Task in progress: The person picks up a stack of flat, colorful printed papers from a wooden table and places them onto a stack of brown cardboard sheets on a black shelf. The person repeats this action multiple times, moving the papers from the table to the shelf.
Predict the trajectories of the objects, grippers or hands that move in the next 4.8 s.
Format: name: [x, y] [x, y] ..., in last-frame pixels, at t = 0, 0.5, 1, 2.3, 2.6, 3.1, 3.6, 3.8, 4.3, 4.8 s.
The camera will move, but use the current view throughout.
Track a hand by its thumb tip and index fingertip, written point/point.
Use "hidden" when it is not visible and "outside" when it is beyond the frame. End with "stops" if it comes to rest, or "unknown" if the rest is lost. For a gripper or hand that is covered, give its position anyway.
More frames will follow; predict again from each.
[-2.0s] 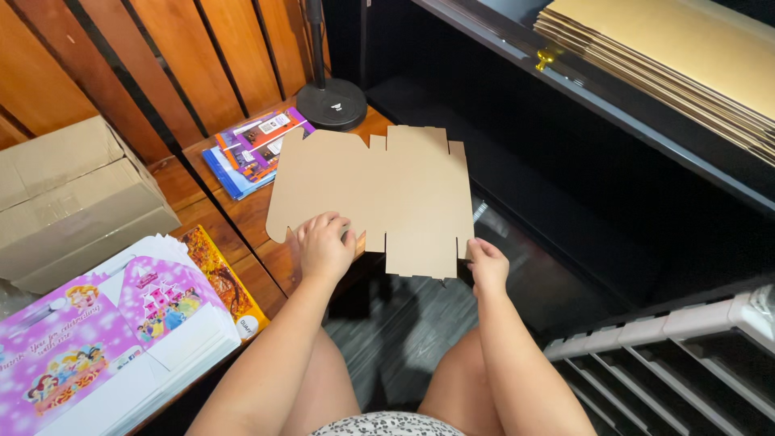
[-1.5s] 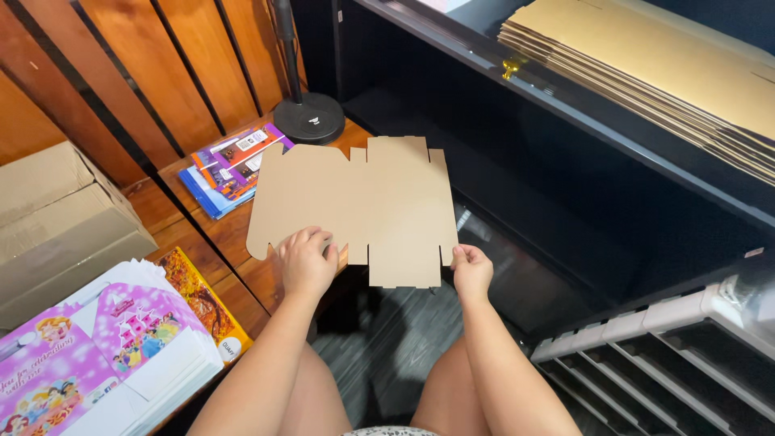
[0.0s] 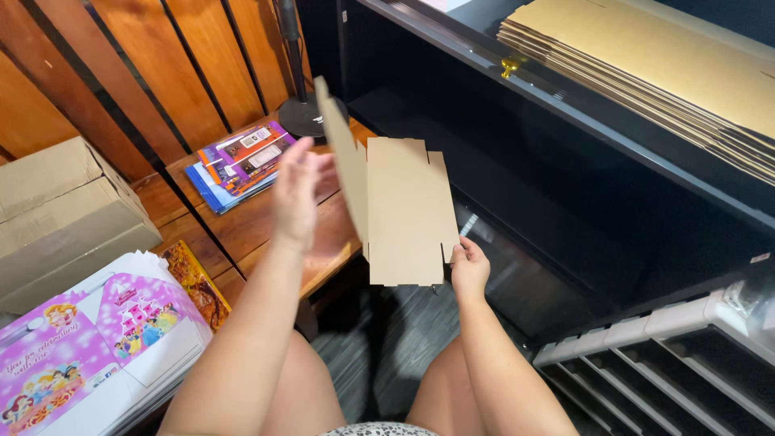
flat brown cardboard box blank: [385, 203] [425, 197] [411, 207] [352, 222] [351, 222] [353, 226] [353, 222] [353, 191] [517, 82] [700, 25]
left hand: [313, 154]/[310, 136] [385, 241]/[374, 234] [354, 250]/[348, 254] [290, 243]/[280, 240] [282, 251]/[275, 245] [295, 253]/[291, 242] [285, 250]/[279, 233] [272, 229]/[255, 203] [374, 153]/[363, 99] [538, 37]/outside
right hand: [458, 245]/[458, 237] [501, 237]/[467, 232] [454, 246]/[465, 237] [437, 229]/[443, 232] [421, 240]/[424, 230] [426, 248]/[426, 232] [433, 251]/[435, 224] [450, 233]/[456, 199] [679, 181]/[696, 125] outside

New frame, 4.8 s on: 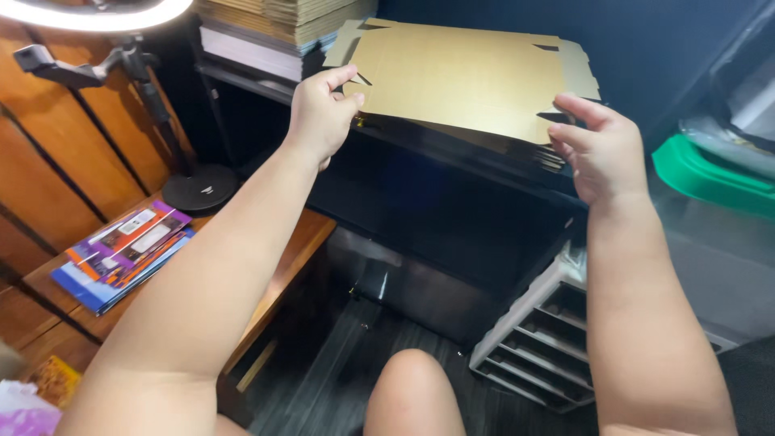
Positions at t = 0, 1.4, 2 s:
left hand: [358, 97]/[356, 65] [387, 83]/[383, 67] [381, 91]/[382, 74]
right hand: [549, 130]/[559, 98] [526, 129]/[536, 111] [527, 131]/[539, 113]

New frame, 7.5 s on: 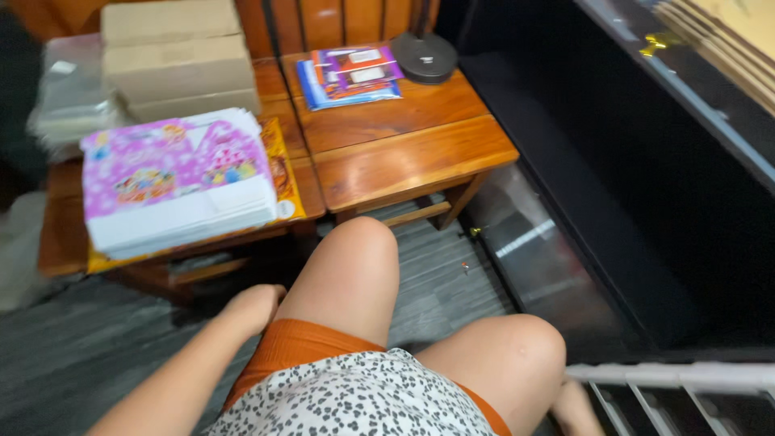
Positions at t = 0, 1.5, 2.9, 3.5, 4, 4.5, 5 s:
stack of pink princess papers with orange base: [179, 179] [194, 185] [346, 164] [441, 148] [451, 139] stops
pink princess printed sheet: [178, 173] [192, 181] [345, 160] [441, 145] [451, 137] stops
left hand: [287, 310]/[284, 310] [100, 186]/[110, 204] [306, 171]/[290, 177] [405, 138]/[382, 141] [444, 132]/[437, 102] [467, 132]/[465, 118] [465, 129]/[463, 117]

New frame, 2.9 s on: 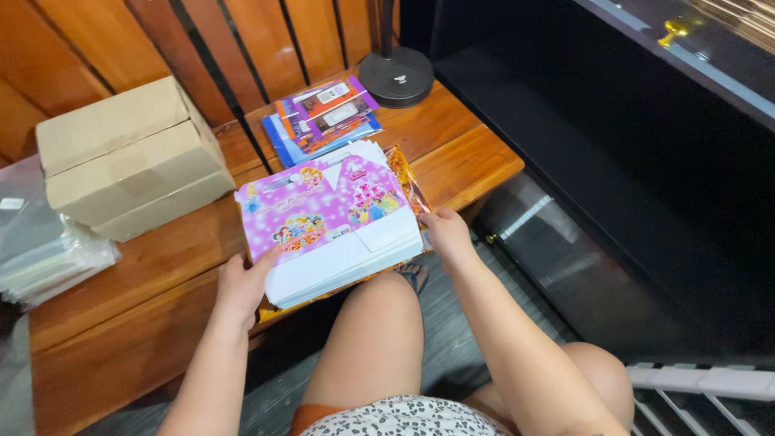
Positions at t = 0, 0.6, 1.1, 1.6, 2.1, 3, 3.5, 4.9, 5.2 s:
stack of pink princess papers with orange base: [329, 224] [427, 175] [437, 169] stops
pink princess printed sheet: [327, 218] [425, 169] [435, 164] stops
left hand: [287, 251]/[272, 258] [385, 180]/[362, 185] [427, 163]/[410, 131] [451, 154]/[445, 137] stops
right hand: [416, 216]/[420, 215] [501, 195]/[503, 197] [501, 187]/[510, 167] [450, 203]/[459, 175] stops

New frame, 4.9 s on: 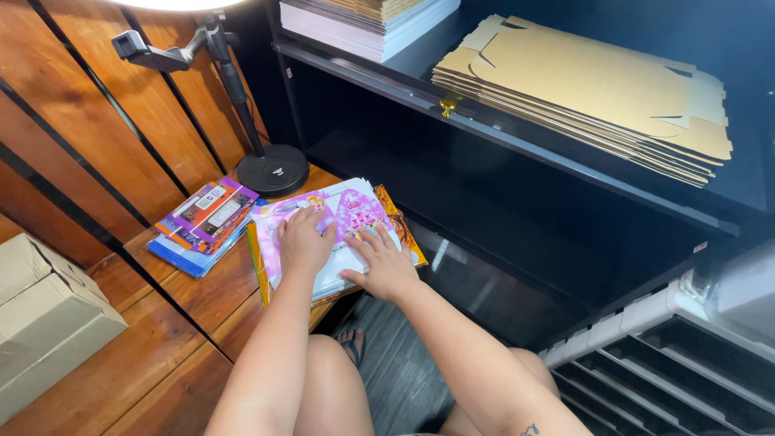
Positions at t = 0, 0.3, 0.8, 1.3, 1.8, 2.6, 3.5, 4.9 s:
stack of pink princess papers with orange base: [329, 239] [329, 239] [329, 239] [362, 234] stops
pink princess printed sheet: [329, 234] [329, 234] [330, 233] [326, 234] [328, 232] [320, 226] [508, 70] [584, 65]
left hand: [333, 224]/[325, 213] [333, 225]/[325, 214] [294, 228]/[285, 218] [277, 273]/[264, 262] [276, 268]/[266, 256] [270, 267]/[255, 249] [419, 118]/[399, 77] [501, 75]/[499, 65]
right hand: [342, 271]/[346, 240] [341, 271]/[346, 240] [372, 233]/[382, 213] [391, 244]/[397, 229] [395, 240]/[398, 229] [391, 239]/[393, 223] [617, 139]/[632, 110] [650, 118]/[660, 109]

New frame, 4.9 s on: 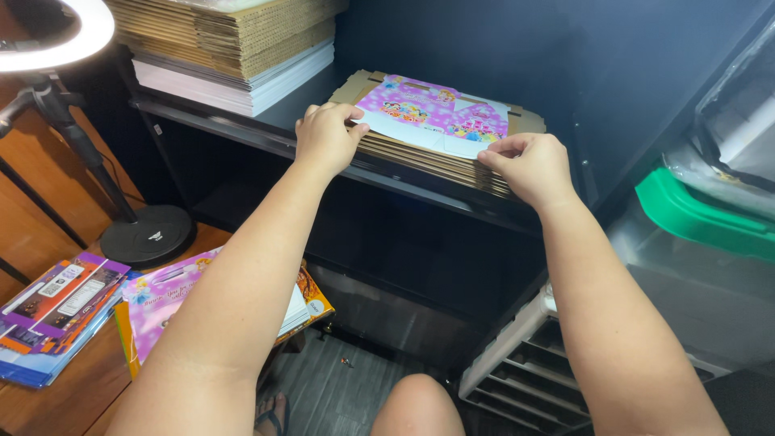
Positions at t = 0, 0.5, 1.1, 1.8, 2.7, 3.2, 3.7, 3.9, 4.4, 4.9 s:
pink princess printed sheet: [431, 115] [431, 117] [429, 118] [421, 129] stops
left hand: [363, 127]/[361, 117] [362, 130]/[361, 121] [357, 132]/[359, 128] [275, 213]/[275, 202] [177, 358]/[137, 340] [180, 357]/[133, 341] [180, 357]/[135, 341] [180, 357]/[135, 341] [176, 358]/[133, 340] [171, 360]/[130, 341]
right hand: [487, 157]/[493, 149] [481, 166]/[490, 158] [479, 165]/[488, 160] [425, 183]/[430, 179] [286, 302]/[302, 280] [286, 303]/[300, 282] [287, 303]/[301, 283] stops

